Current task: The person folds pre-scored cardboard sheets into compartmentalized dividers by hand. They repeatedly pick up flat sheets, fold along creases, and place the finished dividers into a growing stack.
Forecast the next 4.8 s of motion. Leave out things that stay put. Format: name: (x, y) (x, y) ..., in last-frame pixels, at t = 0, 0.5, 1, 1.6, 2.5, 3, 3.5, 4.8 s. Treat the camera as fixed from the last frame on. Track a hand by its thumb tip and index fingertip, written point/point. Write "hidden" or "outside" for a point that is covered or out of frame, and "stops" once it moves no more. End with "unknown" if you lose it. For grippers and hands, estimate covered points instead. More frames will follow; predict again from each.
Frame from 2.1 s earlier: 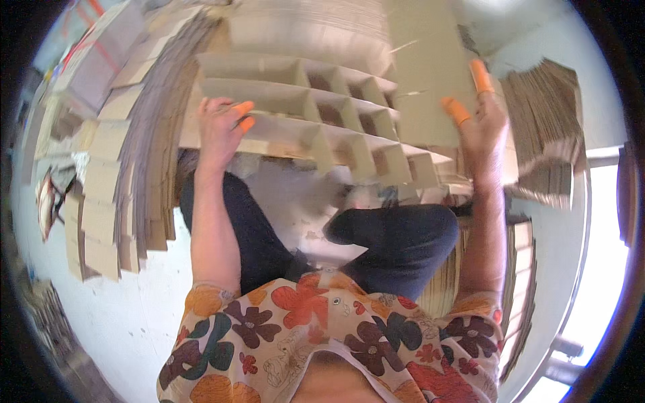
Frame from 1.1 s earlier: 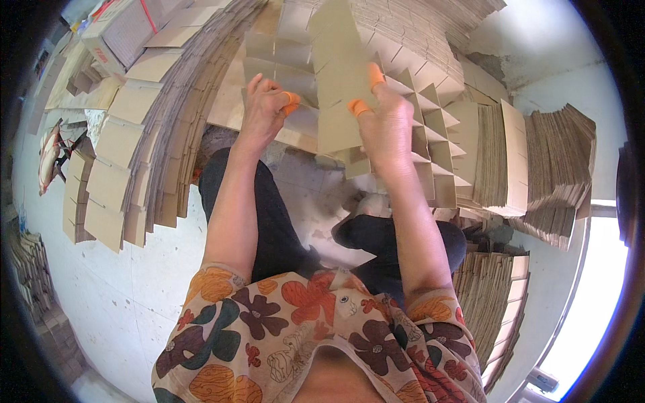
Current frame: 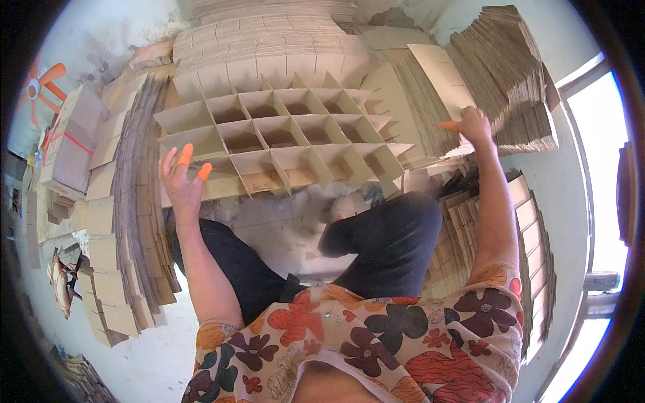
assembled cardboard divider grid: (287, 136) (268, 141) (265, 139) (255, 140) (262, 139) (284, 137) (129, 13) (94, 193)
short slotted cardboard strip: (445, 86) (357, 50) (145, 145) (149, 156) hidden hidden hidden hidden
left hand: (205, 166)/(191, 147) (178, 173)/(172, 158) (184, 166)/(185, 157) (187, 164)/(185, 156) (201, 164)/(204, 123) (234, 127)/(246, 119) (89, 188)/(78, 169) (104, 224)/(99, 213)
right hand: (448, 124)/(465, 115) (394, 83)/(396, 54) (210, 130)/(206, 113) (192, 141)/(189, 132) (282, 127)/(308, 112) (312, 143)/(304, 126) (342, 136)/(354, 112) (365, 140)/(364, 133)

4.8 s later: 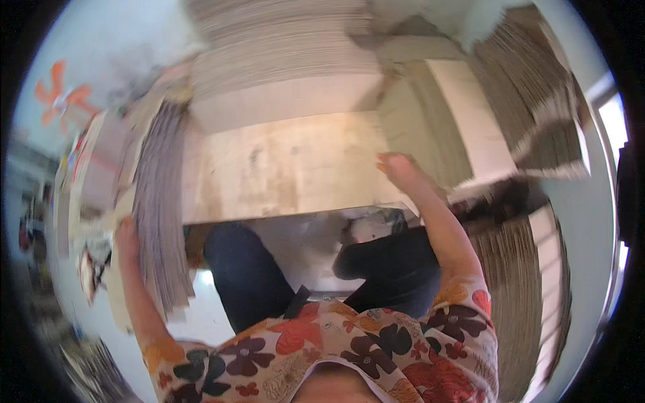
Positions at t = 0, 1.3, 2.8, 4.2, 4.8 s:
short slotted cardboard strip: (474, 116) (471, 112) (385, 86) (377, 76) (369, 79)
long slotted cardboard strip: hidden hidden (304, 125) (338, 140) (334, 151)
long slotted cardboard strip: hidden hidden hidden (292, 97) (293, 110)
left hand: (138, 227)/(133, 218) (291, 171)/(285, 164) (338, 105)/(342, 103) (334, 82)/(336, 77) (338, 94)/(342, 91)
right hand: (385, 166)/(385, 158) (466, 155)/(476, 160) (399, 104)/(405, 96) (387, 134)/(396, 108) (391, 142)/(395, 107)

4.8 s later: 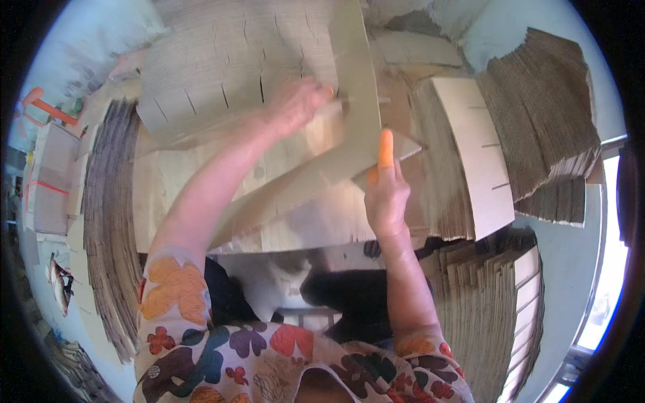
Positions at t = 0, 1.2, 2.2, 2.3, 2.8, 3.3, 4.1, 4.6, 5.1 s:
short slotted cardboard strip: (358, 91) (360, 106) (355, 113) (356, 115) (354, 139) (346, 179) (351, 202) stops
long slotted cardboard strip: (302, 186) (299, 191) (294, 196) (294, 197) (288, 218) (277, 235) (265, 227) stops
long slotted cardboard strip: (252, 123) (283, 149) (283, 151) (283, 152) (278, 165) (259, 179) (252, 172) stops
long slotted cardboard strip: hidden (253, 93) (259, 109) (259, 110) (262, 120) (241, 143) stops
left hand: (313, 104)/(318, 101) (306, 78)/(311, 73) (302, 78)/(307, 78) (305, 80)/(310, 81) (305, 96)/(312, 92) (284, 135)/(291, 124) (240, 227)/(238, 204) (235, 233)/(229, 211) (225, 236)/(216, 213)
right hand: (376, 176)/(389, 137) (366, 189)/(379, 158) (364, 191)/(377, 157) (365, 191)/(376, 156) (371, 214)/(376, 171) (370, 229)/(368, 196) (474, 201)/(487, 199) (474, 199)/(492, 183) (480, 194)/(478, 161)

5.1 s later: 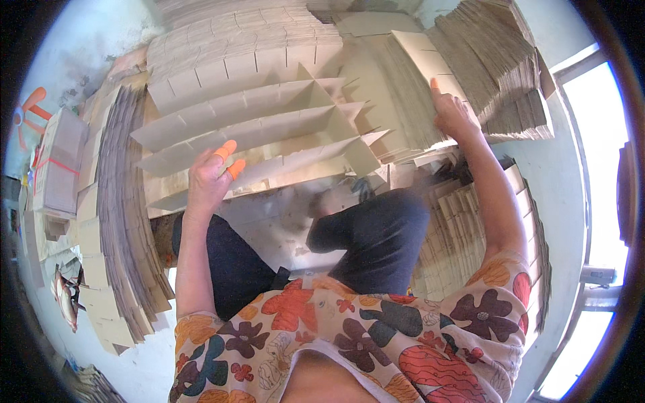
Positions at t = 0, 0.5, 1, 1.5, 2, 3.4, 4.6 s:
long slotted cardboard strip: (270, 166) (270, 166) (270, 166) (270, 166) (256, 171) (260, 170) (246, 171)
bunch of short slotted cardboard strips: (428, 76) (453, 58) (366, 102) (350, 114) stops
short slotted cardboard strip: hidden hidden (373, 97) (383, 72) (313, 103) (304, 127) (304, 127)
short slotted cardboard strip: hidden hidden hidden hidden hidden (365, 110) (269, 117)
left hand: (240, 165)/(232, 143) (255, 170)/(253, 154) (256, 164)/(255, 154) (261, 168)/(257, 151) (294, 160)/(292, 148) (279, 162)/(272, 145) (254, 166)/(254, 158)
right hand: (446, 113)/(437, 89) (481, 93)/(478, 75) (405, 115)/(406, 121) (420, 105)/(422, 98) (354, 127)/(355, 99) (382, 121)/(397, 116) (296, 115)/(298, 93)

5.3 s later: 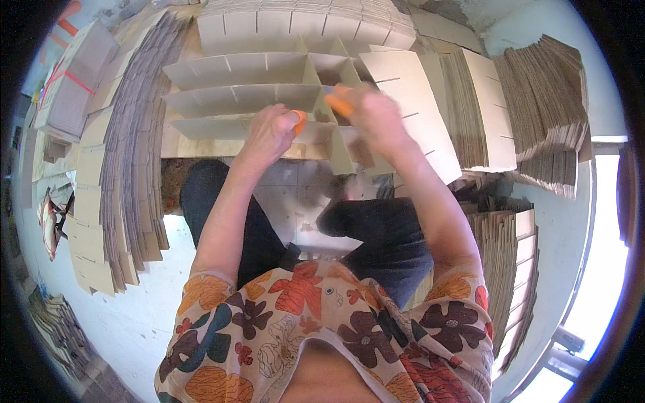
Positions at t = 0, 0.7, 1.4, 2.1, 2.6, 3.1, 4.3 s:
long slotted cardboard strip: (287, 129) (292, 134) (281, 134) (279, 126) (286, 126) (295, 135) (268, 134)
short slotted cardboard strip: (418, 111) (428, 117) (308, 86) (289, 85) (275, 96) (282, 105) (282, 105)
short slotted cardboard strip: hidden hidden hidden hidden hidden (417, 117) (289, 75)
left hand: (299, 129)/(300, 117) (274, 130)/(269, 105) (267, 130)/(267, 122) (268, 126)/(266, 127) (271, 124)/(271, 118) (263, 133)/(262, 105) (228, 127)/(230, 120)
right hand: (342, 103)/(354, 94) (455, 125)/(457, 136) (325, 86)/(335, 55) (302, 87)/(307, 73) (291, 108)/(291, 103) (425, 120)/(454, 108) (314, 74)/(330, 53)

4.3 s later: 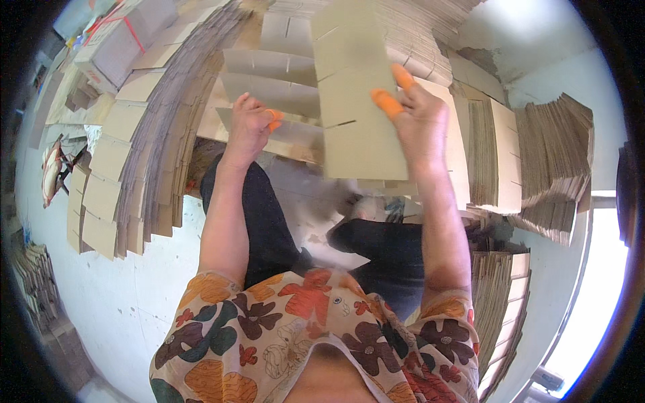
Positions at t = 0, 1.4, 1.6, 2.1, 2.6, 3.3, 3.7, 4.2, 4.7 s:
long slotted cardboard strip: (312, 139) (322, 136) (324, 137) (334, 146) (330, 144) (330, 144) hidden hidden hidden
short slotted cardboard strip: (358, 91) (306, 95) (293, 89) (294, 99) (292, 106) (292, 106) hidden hidden hidden
short slotted cardboard strip: hidden (447, 144) (447, 144) (447, 144) (440, 145) (482, 122) (326, 67) (261, 75) (253, 69)
assembled cardboard divider grid: hidden hidden hidden hidden (332, 115) (332, 115) (314, 111) (328, 112) (322, 104)
left hand: (275, 124)/(280, 117) (280, 122)/(286, 114) (276, 123)/(281, 117) (281, 120)/(286, 110) (260, 113)/(251, 90) (234, 117)/(236, 96) (240, 109)/(243, 100) stops
right hand: (380, 96)/(393, 81) (301, 90)/(311, 84) (299, 118)/(305, 111) (304, 141)/(311, 124) (456, 166)/(466, 165) (495, 150)/(498, 145) (349, 79)/(364, 52) (268, 80)/(276, 60) (258, 102)/(259, 95)

